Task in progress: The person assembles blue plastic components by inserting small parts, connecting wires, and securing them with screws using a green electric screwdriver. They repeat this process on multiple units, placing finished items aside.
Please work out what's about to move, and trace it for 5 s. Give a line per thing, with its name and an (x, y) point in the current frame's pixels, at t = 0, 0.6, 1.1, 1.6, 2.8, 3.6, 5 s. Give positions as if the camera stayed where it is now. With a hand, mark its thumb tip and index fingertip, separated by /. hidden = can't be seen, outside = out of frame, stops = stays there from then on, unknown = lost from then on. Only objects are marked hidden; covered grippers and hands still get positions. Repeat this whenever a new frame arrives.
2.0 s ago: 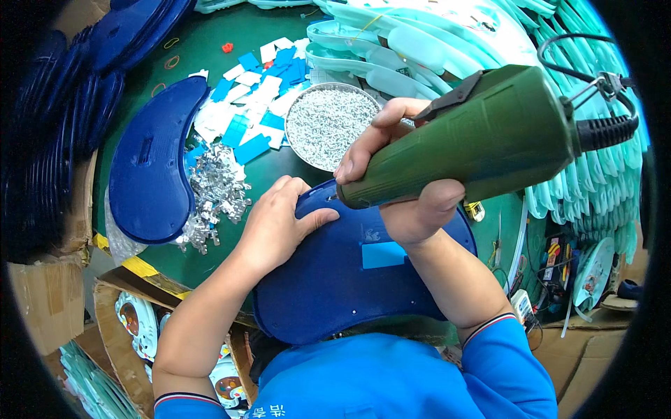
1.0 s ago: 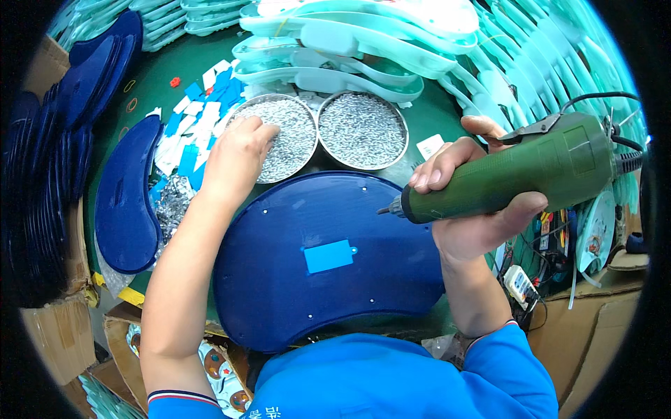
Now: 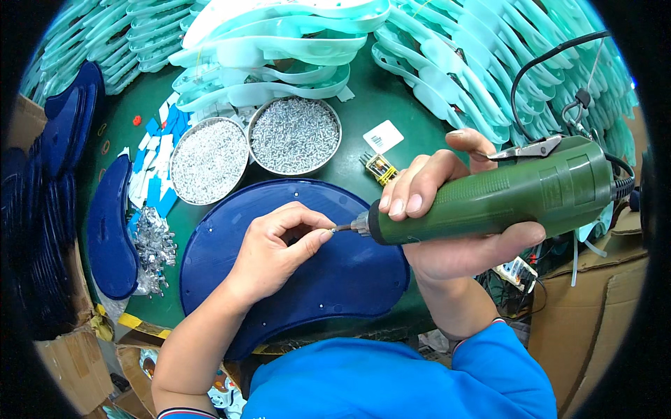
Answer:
green electric screwdriver: (498, 197) (503, 210) (508, 191) (523, 227) (390, 190) (113, 283) (151, 348)
navy kidney-shaped toy with battery lid: (294, 262) (294, 262) (294, 262) (294, 262) (294, 262) (294, 262) (276, 277)
left hand: (329, 237)/(330, 229) (340, 241)/(341, 238) (359, 238)/(354, 230) (374, 259)/(372, 251) (218, 174)/(211, 168) (200, 303)/(183, 295) (224, 338)/(220, 325)
right hand: (556, 246)/(451, 119) (558, 270)/(461, 131) (506, 247)/(411, 151) (547, 288)/(430, 169) (435, 286)/(299, 123) (107, 349)/(121, 248) (177, 411)/(141, 328)

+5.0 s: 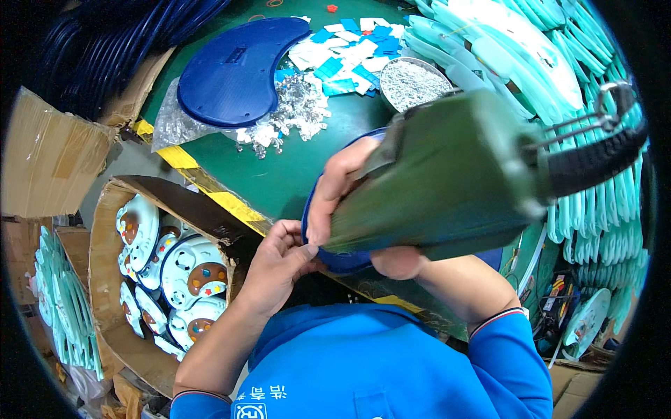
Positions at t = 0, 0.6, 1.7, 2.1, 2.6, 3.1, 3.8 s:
green electric screwdriver: (440, 183) (550, 214) (447, 174) (566, 224) (544, 206) hidden hidden
navy kidney-shaped toy with battery lid: (367, 220) (397, 197) (416, 201) (425, 192) (100, 282) (194, 340) hidden
left hand: (314, 240)/(312, 226) (315, 235)/(311, 219) (323, 231)/(318, 218) (351, 220)/(335, 218) (41, 247)/(41, 224) (166, 307)/(150, 300) (271, 70)/(240, 49)
right hand: (436, 285)/(313, 158) (595, 260)/(534, 133) (478, 243)/(349, 127) (590, 223)/(578, 185) (560, 201)/(555, 193) (567, 172)/(580, 159) (537, 76)/(546, 78)

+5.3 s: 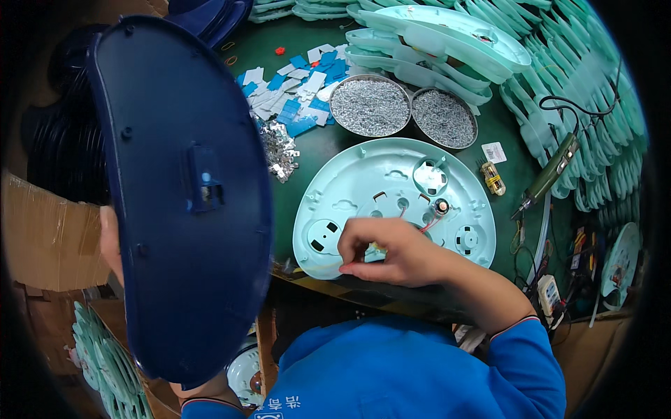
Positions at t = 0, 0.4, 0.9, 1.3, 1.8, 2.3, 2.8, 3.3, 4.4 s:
navy kidney-shaped back panel: (183, 199) (286, 203) (305, 197) (311, 201) (307, 208) (305, 209) (303, 208) (306, 209) (418, 165)
left hand: (123, 222)/(150, 193) (207, 204)/(298, 178) (211, 223)/(309, 194) (245, 220)/(316, 192) (243, 209)/(295, 189) (236, 206)/(310, 196) (236, 215)/(302, 201) (234, 218)/(300, 198) (284, 165)/(281, 160)
right hand: (334, 277)/(334, 262) (336, 205)/(331, 187) (346, 216)/(340, 200) (347, 224)/(344, 210) (350, 229)/(345, 215) (358, 214)/(351, 222) (348, 221)/(353, 215) (348, 222)/(355, 213) (515, 137)/(440, 126)

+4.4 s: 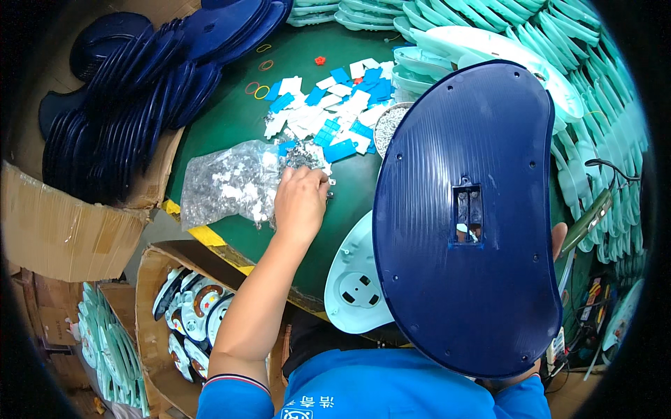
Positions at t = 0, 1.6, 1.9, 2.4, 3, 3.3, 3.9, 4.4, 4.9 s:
navy kidney-shaped back panel: (467, 218) (476, 262) (522, 237) (447, 217) (430, 210) stops
yellow-banded battery test pack: (529, 229) (529, 229) (526, 225) (521, 218) (448, 196) (448, 195) (443, 197) (438, 196) (524, 177)
left hand: (326, 187)/(323, 181) (436, 248)/(418, 158) (463, 318)/(497, 229) (422, 278)/(461, 236) (442, 349)/(447, 344) (410, 305)/(428, 309) (407, 305)/(422, 316) (414, 313)/(428, 327) (423, 324)/(431, 305)
right hand: (564, 206)/(496, 180) (560, 306)/(445, 253) (503, 319)/(473, 242) (516, 224)/(527, 212) (443, 208)/(443, 183) (445, 205)/(445, 181) (442, 206)/(440, 181) (439, 206)/(437, 180) (516, 187)/(529, 182)

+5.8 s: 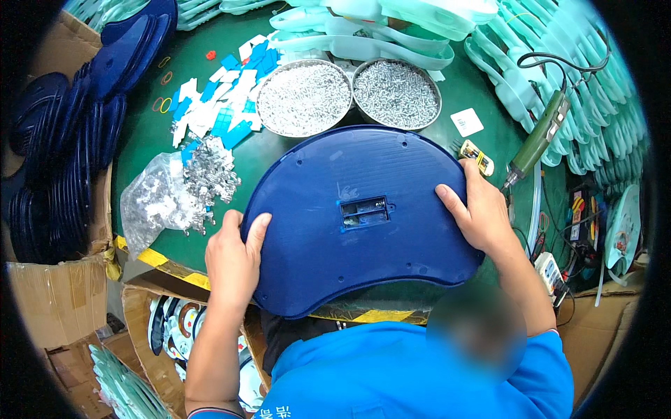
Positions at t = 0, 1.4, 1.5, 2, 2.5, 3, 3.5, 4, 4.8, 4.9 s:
green electric screwdriver: (540, 134) (540, 134) (540, 134) (540, 134) (540, 134) (540, 134) (543, 151) (578, 201) (553, 293) (548, 287)
navy kidney-shaped back panel: (362, 215) (347, 218) (359, 217) stops
light blue battery lid: hidden (254, 130) (322, 179) (360, 211) stops
left hand: (268, 220)/(242, 224) (252, 150)/(252, 139) (308, 197)/(312, 178) (358, 238)/(353, 176) (348, 238)/(363, 215) (388, 134)/(394, 126) (391, 105)/(393, 98) (395, 250)/(397, 239) (388, 268)/(393, 258) (383, 270)/(388, 262)
right hand: (435, 189)/(462, 173) (386, 194)/(391, 165) (372, 205)/(374, 185) (375, 204)/(372, 199) (394, 237)/(391, 204) (533, 171)/(543, 156) (523, 150)/(534, 142) (607, 221)/(566, 120) (544, 368)/(494, 200) (530, 365)/(470, 219)

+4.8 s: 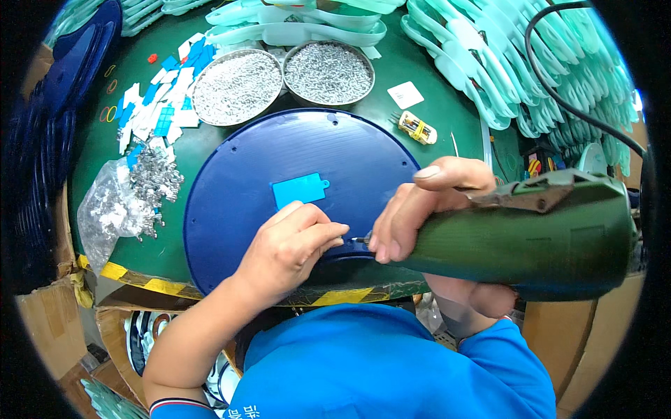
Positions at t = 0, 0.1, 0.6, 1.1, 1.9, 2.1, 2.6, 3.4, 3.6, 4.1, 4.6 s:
green electric screwdriver: (514, 239) (507, 234) (465, 254) (340, 266) (455, 111) (470, 70) (432, 44) (450, 102) (453, 101) (538, 115) (532, 114)
left hand: (336, 245)/(339, 234) (332, 249)/(336, 239) (315, 248)/(317, 241) (278, 258)/(277, 251) (244, 117)/(235, 105) (236, 106)/(231, 103) (267, 106)/(262, 103) (308, 194)/(309, 183) (316, 191)/(322, 178) (398, 174)/(403, 157) (389, 184)/(402, 163)
right hand: (525, 325)/(424, 149) (506, 323)/(402, 174) (473, 349)/(353, 177) (378, 365)/(269, 232) (508, 194)/(364, 49) (501, 105)/(391, 29) (418, 65)/(353, 41) (463, 178)/(350, 100) (486, 170)/(350, 85) (567, 153)/(455, 73) (558, 157)/(450, 81)

